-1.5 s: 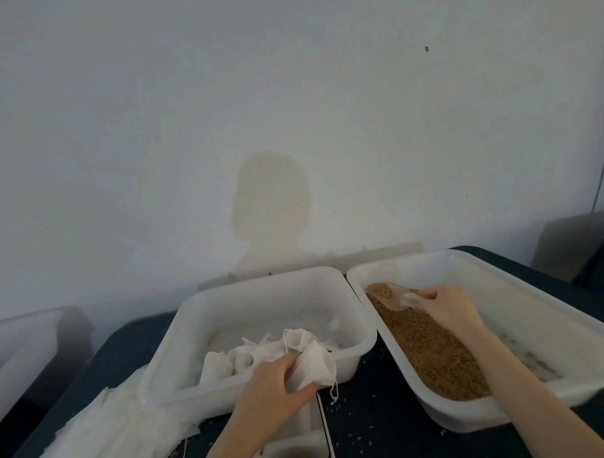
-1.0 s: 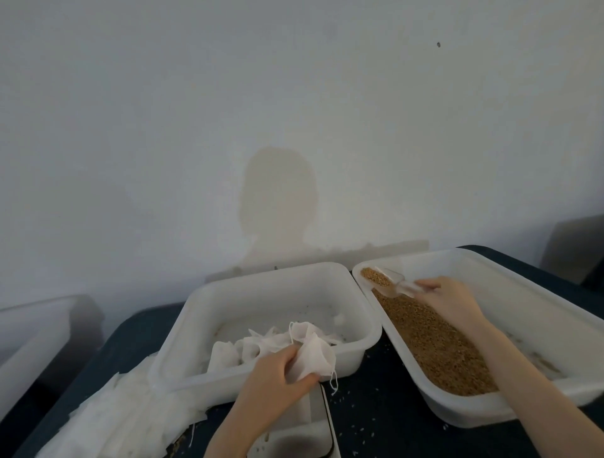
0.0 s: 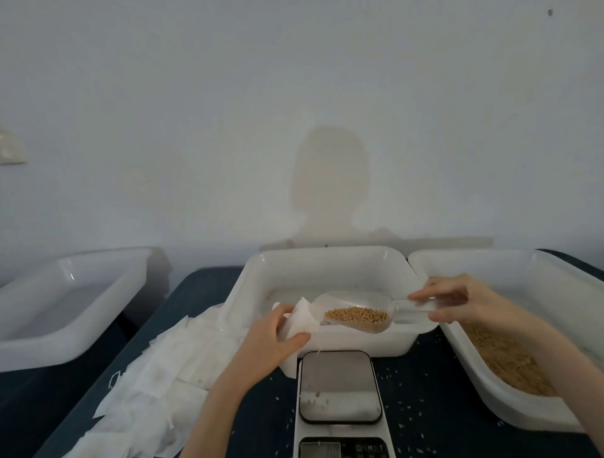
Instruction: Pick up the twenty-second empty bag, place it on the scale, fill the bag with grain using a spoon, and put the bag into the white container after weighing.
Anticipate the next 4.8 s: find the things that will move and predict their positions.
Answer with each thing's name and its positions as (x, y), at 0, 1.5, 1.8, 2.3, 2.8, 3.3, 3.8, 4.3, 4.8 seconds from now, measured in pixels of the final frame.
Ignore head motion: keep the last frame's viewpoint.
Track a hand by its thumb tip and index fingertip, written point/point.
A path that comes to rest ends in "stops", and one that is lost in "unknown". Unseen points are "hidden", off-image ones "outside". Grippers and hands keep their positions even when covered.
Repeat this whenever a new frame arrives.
clear plastic scoop: (361, 313) (355, 304) (353, 303) (353, 304) (367, 309) (448, 286) (465, 325) (487, 356) (487, 356)
white drawstring bag: (297, 329) (335, 350) (337, 354) (343, 354) (338, 341) (348, 364) (342, 367) (330, 377) (330, 377)
left hand: (310, 332)/(304, 312) (358, 344)/(340, 337) (361, 344)/(334, 352) (365, 342)/(339, 351) (351, 339)/(332, 345) (347, 356)/(347, 350) (351, 368)/(354, 350) (282, 357)/(293, 360) (266, 362)/(278, 360)
right hand: (426, 317)/(409, 303) (409, 270)/(378, 265) (396, 257)/(368, 269) (393, 253)/(360, 270) (417, 276)/(383, 267) (480, 300)/(474, 296) (489, 331)/(501, 347) (389, 341)/(395, 358) (395, 351)/(397, 371)

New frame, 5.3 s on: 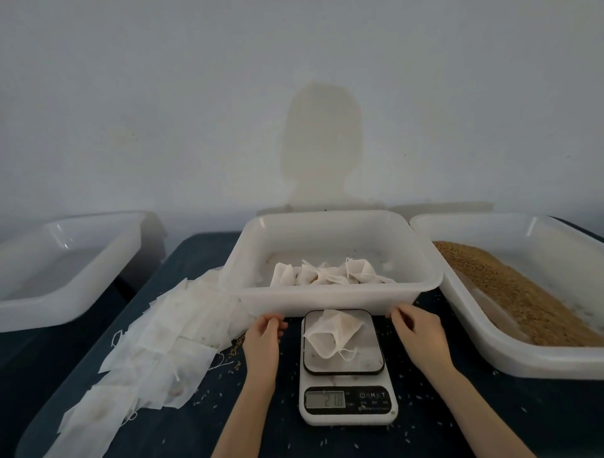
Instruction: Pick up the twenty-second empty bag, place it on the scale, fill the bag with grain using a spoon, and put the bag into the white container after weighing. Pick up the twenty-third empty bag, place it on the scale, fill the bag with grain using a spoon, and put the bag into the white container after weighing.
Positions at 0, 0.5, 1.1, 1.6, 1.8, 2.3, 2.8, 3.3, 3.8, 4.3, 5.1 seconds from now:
white drawstring bag: (333, 332) (327, 338) (340, 240) (341, 271) (335, 264) (333, 258) stops
white drawstring bag: hidden hidden hidden hidden hidden (207, 311) (227, 311) (267, 318) (267, 315) (296, 348) (309, 330)
left hand: (273, 321)/(285, 319) (276, 323)/(287, 321) (276, 322)/(288, 319) (278, 324)/(289, 323) (263, 313)/(272, 320) (189, 318)/(191, 319) (203, 291)/(213, 289) (242, 291)/(249, 292) (237, 305)/(237, 300) (301, 313)/(297, 314) (305, 303)/(302, 296)
right hand: (390, 311)/(388, 322) (324, 343)/(314, 333) (348, 218)/(341, 218) (338, 267)/(329, 266) (331, 268)/(320, 265) (294, 302)/(283, 305) (284, 312)/(270, 301) (294, 296)/(276, 321) (281, 326)/(274, 336) (292, 319)/(286, 330) (310, 312)/(296, 316)

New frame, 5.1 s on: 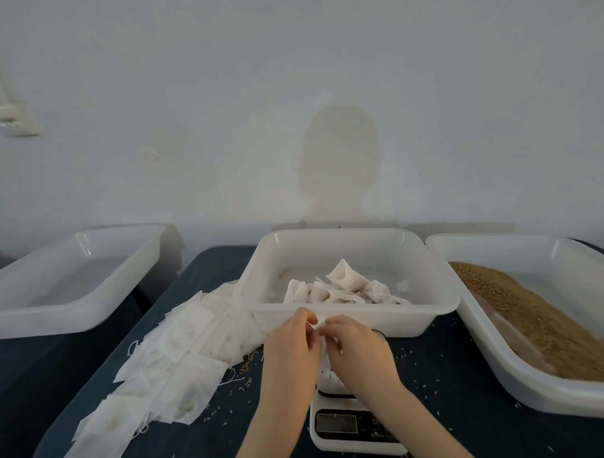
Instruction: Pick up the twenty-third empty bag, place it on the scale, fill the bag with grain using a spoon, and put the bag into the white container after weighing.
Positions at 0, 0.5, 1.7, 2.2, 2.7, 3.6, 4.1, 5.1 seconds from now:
clear plastic scoop: (512, 335) (512, 335) (494, 313) (489, 293) (481, 277) (388, 304) (380, 329) (386, 289)
white drawstring bag: (322, 349) (330, 344) (412, 340) (408, 349) (400, 350) (323, 325) (325, 335) (347, 339)
left hand: (318, 322)/(316, 314) (339, 332)/(340, 321) (434, 358)/(435, 327) (422, 367)/(423, 348) (409, 368)/(415, 346) (341, 334)/(335, 323) (346, 349)/(338, 325) (376, 335)/(356, 337)
right hand: (322, 331)/(308, 335) (346, 344)/(332, 349) (517, 350)/(539, 356) (509, 297)/(526, 313) (534, 295)/(527, 290) (472, 308)/(449, 293) (466, 322)/(438, 310) (392, 217)/(397, 192)

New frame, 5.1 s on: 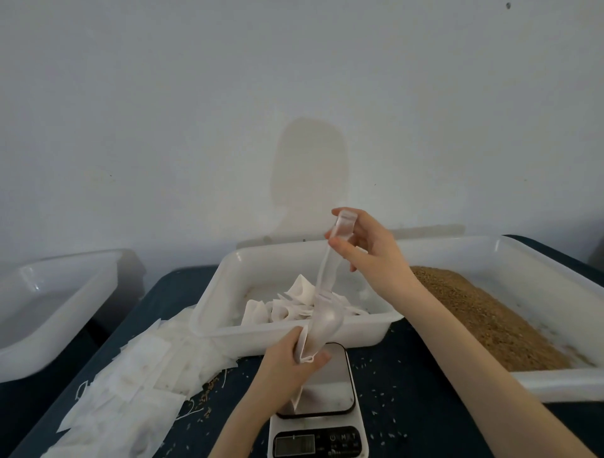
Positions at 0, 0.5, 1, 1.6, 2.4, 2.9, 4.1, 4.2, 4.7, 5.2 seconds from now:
clear plastic scoop: (326, 307) (341, 300) (387, 283) (442, 311) (431, 309) (417, 317) stops
white drawstring bag: (303, 357) (312, 344) (319, 345) (319, 363) (323, 361) (310, 363) (310, 363) (310, 363) (313, 359) (279, 308)
left hand: (329, 350)/(311, 354) (337, 336)/(326, 330) (334, 327)/(328, 339) (321, 356)/(328, 345) (323, 363)/(330, 351) (277, 353)/(283, 343) (250, 369)/(260, 369) (257, 365)/(261, 361) (302, 348)/(301, 346) (269, 302)/(276, 305)
right hand: (329, 236)/(331, 212) (357, 227)/(359, 209) (468, 253)/(474, 250) (451, 325)/(460, 324) (454, 347)/(455, 351) (407, 310)/(409, 319) (379, 365)/(373, 381) stops

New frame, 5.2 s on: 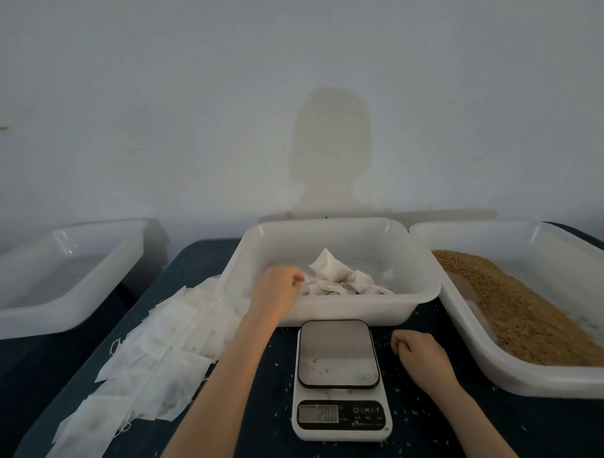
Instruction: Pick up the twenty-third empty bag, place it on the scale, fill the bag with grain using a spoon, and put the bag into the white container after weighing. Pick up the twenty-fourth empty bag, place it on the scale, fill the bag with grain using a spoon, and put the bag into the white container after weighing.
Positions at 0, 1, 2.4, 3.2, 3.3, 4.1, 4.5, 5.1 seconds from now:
white drawstring bag: (304, 281) (280, 285) stops
white drawstring bag: hidden (204, 311) (168, 291) (191, 288) (191, 284) (336, 306) (345, 302) (352, 318)
left hand: (295, 276)/(300, 278) (200, 310)/(199, 312) (155, 282)/(162, 276) (174, 282)/(181, 279) (174, 276)/(180, 272) (335, 299)/(334, 295) (354, 308)/(351, 304) (357, 309)/(361, 304)
right hand: (404, 343)/(397, 359) (406, 345)/(396, 360) (406, 347)/(396, 361) (404, 344)/(394, 357) (398, 342)/(388, 355) (332, 325)/(340, 317) (353, 310)/(348, 315) (356, 302)/(351, 312)

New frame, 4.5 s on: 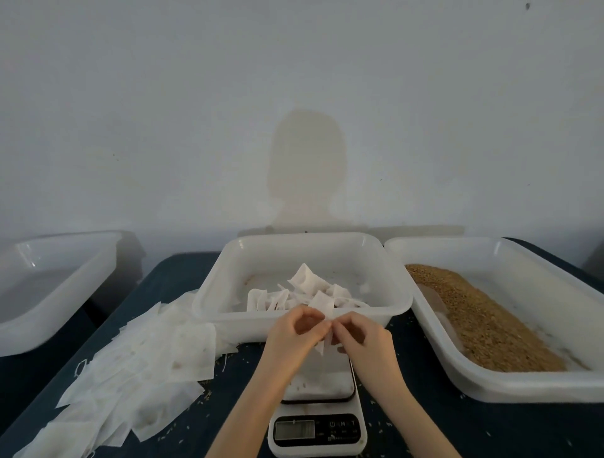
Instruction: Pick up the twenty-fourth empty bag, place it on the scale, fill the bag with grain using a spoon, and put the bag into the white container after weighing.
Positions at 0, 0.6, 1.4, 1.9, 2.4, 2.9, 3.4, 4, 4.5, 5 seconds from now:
clear plastic scoop: (437, 308) (437, 308) (437, 308) (437, 308) (437, 308) (437, 308) (432, 301) (435, 291) (433, 274) (414, 247)
white drawstring bag: (322, 316) (329, 332) (324, 330) (325, 335) (324, 332) (337, 338) (351, 339) (358, 347) (347, 354) (327, 344)
left hand: (330, 322)/(327, 318) (334, 322)/(337, 318) (317, 312)/(318, 305) (322, 308)/(319, 310) (343, 334)/(336, 316) (352, 356)/(347, 338) (360, 353)/(358, 335) (369, 361)/(366, 348) (357, 362)/(358, 334) (337, 356)/(336, 344)
right hand: (330, 324)/(324, 329) (332, 316)/(327, 326) (330, 317)/(335, 322) (324, 320)/(342, 352) (326, 344)/(343, 359) (351, 324)/(349, 335) (443, 321)/(458, 334) (443, 290)/(461, 292) (441, 274)/(458, 297) (433, 257)/(451, 280)

